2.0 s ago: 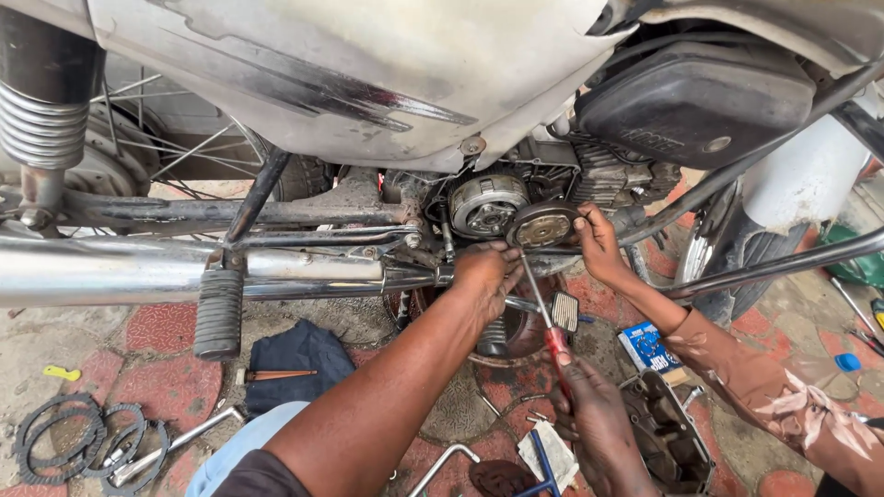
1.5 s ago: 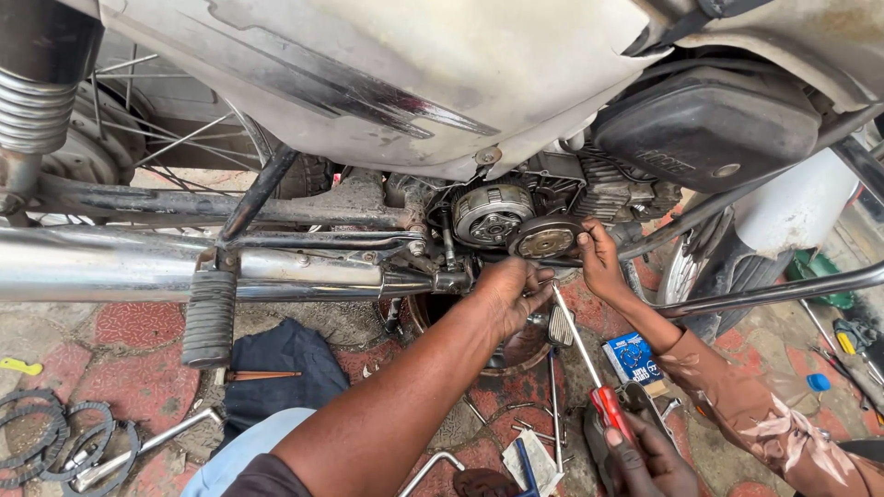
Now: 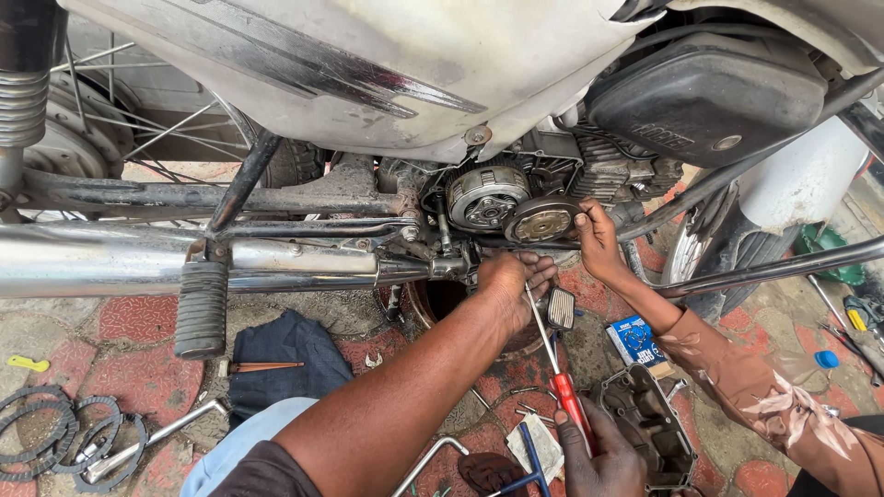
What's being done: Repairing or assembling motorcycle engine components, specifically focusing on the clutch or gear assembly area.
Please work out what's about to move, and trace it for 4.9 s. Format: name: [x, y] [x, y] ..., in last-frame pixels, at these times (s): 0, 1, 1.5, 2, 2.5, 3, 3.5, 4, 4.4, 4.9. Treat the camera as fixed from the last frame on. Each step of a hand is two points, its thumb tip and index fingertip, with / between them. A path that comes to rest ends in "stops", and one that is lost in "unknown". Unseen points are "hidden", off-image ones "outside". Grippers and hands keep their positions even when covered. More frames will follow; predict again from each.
red-handled screwdriver: [558, 373] [579, 341] [590, 313] [592, 300] [608, 295] [596, 306] [596, 310] [606, 309] [612, 315] [604, 316]
left hand: [523, 268]/[534, 259] [549, 248]/[561, 246] [563, 215]/[581, 219] [559, 209]/[576, 213] [573, 236]/[590, 242] [585, 264]/[588, 266] [592, 261]/[588, 265] [594, 267]/[589, 269] [604, 266]/[598, 274] [607, 271]/[604, 283]
right hand: [579, 214]/[569, 215] [574, 219]/[567, 221] [589, 362]/[606, 335] [595, 350]/[613, 321] [614, 343]/[635, 310] [618, 338]/[582, 344] [577, 212]/[572, 217] [577, 217]/[571, 220] [593, 218]/[586, 220] [585, 222]/[579, 220]

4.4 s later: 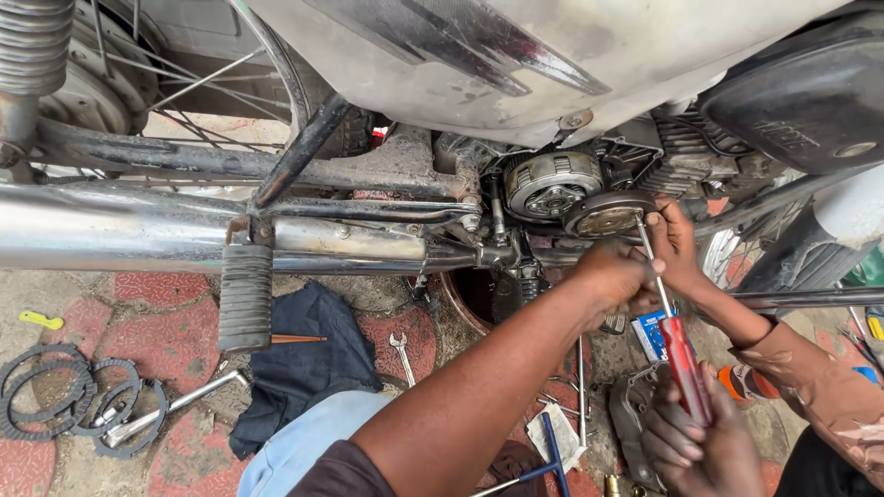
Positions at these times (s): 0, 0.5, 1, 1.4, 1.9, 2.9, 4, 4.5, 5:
red-handled screwdriver: [670, 318] [662, 318] [664, 313] [640, 301] [653, 312] [663, 324] [704, 344] [780, 231] [636, 226]
left hand: [669, 267]/[660, 274] [675, 273]/[668, 285] [665, 274]/[662, 278] [639, 349]/[681, 311] [662, 356]/[682, 340] [701, 360]/[696, 343] [730, 363]/[712, 355] [796, 243]/[775, 239] [645, 244]/[661, 193]
right hand: [654, 214]/[644, 215] [644, 218]/[635, 214] [645, 212]/[636, 210] [688, 292]/[674, 277] [712, 458]/[691, 443] [634, 201]/[629, 195] [640, 223]/[636, 213] [629, 224]/[624, 214] [620, 252]/[612, 243]

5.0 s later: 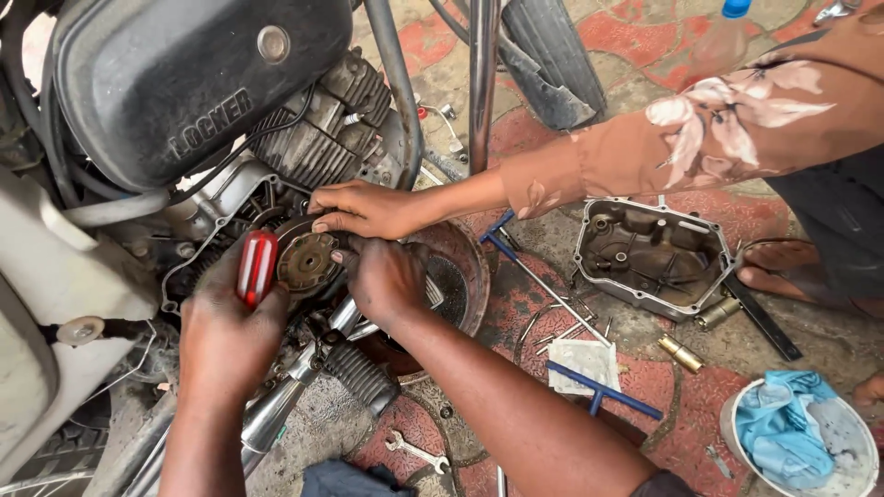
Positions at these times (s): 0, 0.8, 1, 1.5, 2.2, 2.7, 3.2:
red-handled screwdriver: [251, 287] [228, 268] [235, 251] [232, 240] [232, 228] [236, 216] [232, 223]
left hand: [274, 287]/[242, 231] [255, 260]/[236, 224] [264, 246]/[240, 226] [282, 232]/[247, 215] [286, 225]/[248, 210] [286, 223]/[252, 211] [277, 221]/[240, 203]
right hand: [335, 254]/[334, 245] [330, 260]/[341, 240] [334, 261]/[345, 240] [324, 269]/[342, 267] [470, 182]/[463, 179] [482, 157]/[428, 169] [421, 206]/[403, 218]

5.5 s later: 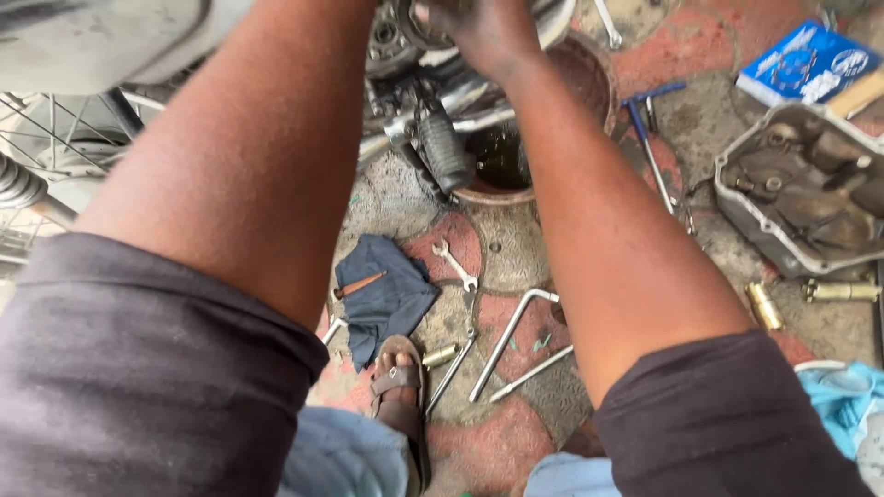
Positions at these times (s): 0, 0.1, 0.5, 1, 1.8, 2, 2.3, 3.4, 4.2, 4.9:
right hand: [425, 22]/[444, 5] [422, 38]/outside [394, 28]/outside [379, 46]/outside [378, 37]/outside [389, 44]/outside [381, 48]/outside [389, 61]/outside [381, 54]/outside [387, 59]/outside

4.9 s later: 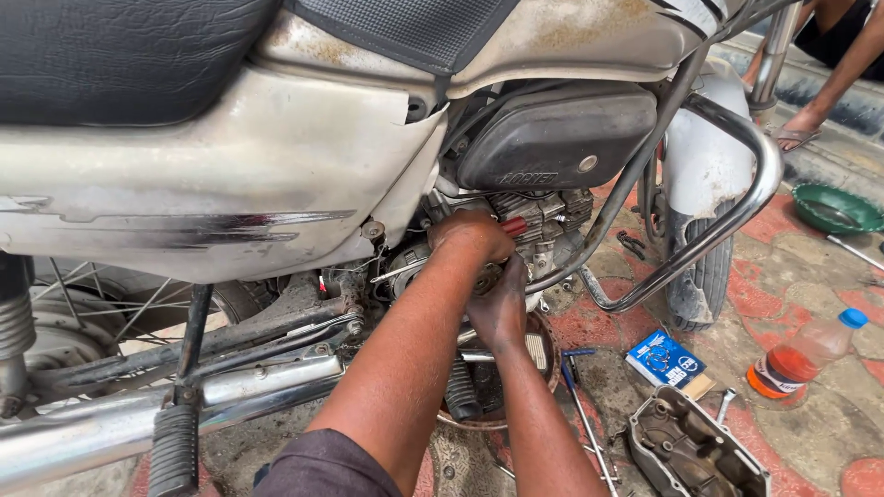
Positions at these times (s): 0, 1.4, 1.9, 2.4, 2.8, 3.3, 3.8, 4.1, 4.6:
red-handled screwdriver: [460, 248] [463, 250] [460, 249] [456, 249] [457, 244] [461, 245] [459, 247] [464, 250] [484, 259]
wooden-handled hammer: hidden hidden hidden hidden [460, 472] [440, 486] [413, 492] [398, 496] [612, 496]
left hand: [500, 258]/[477, 242] [505, 255]/[490, 232] [498, 256]/[480, 236] [496, 253]/[476, 235] [498, 251]/[477, 231] [499, 252]/[478, 237] [499, 262]/[482, 243] [508, 262]/[483, 226] [514, 282]/[515, 259]

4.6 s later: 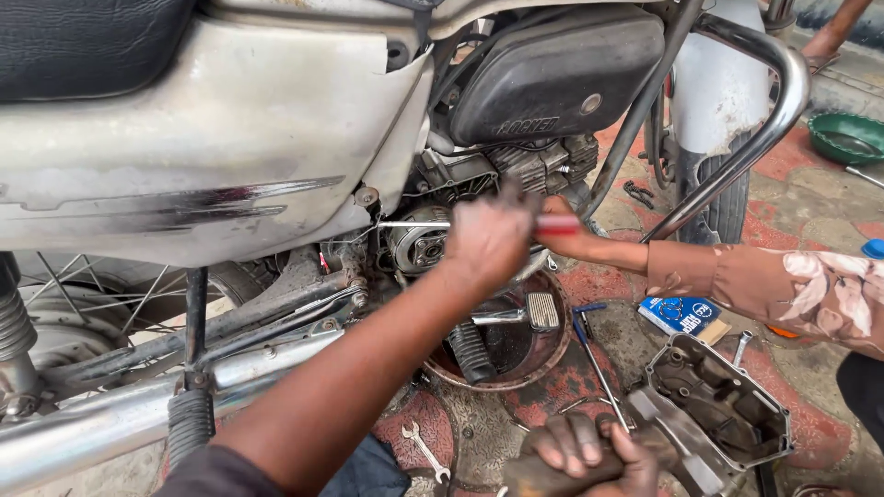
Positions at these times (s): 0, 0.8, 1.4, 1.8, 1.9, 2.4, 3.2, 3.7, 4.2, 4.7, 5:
red-handled screwdriver: [486, 225] [546, 326] [548, 322] [556, 322] [559, 326] [553, 318] [554, 310] [554, 316] [544, 309] stops
wooden-handled hammer: [638, 456] [623, 454] [632, 418] [631, 407] [643, 439] outside [618, 451] outside [645, 478] outside outside
left hand: [520, 246]/[519, 222] [560, 368]/[571, 346] [558, 368]/[571, 347] [609, 371]/[599, 353] [613, 373]/[596, 356] [580, 367]/[588, 346] [578, 358]/[588, 337] [573, 361]/[589, 338] [570, 359]/[577, 335] [572, 352]/[571, 332] [568, 350]/[572, 334]
right hand: [598, 384]/[581, 388] [612, 432]/[602, 440] [600, 394]/[587, 392] [538, 270]/[536, 255] [516, 235]/[506, 220] [509, 236]/[498, 220] [506, 239]/[496, 224] [505, 236]/[495, 221] stops

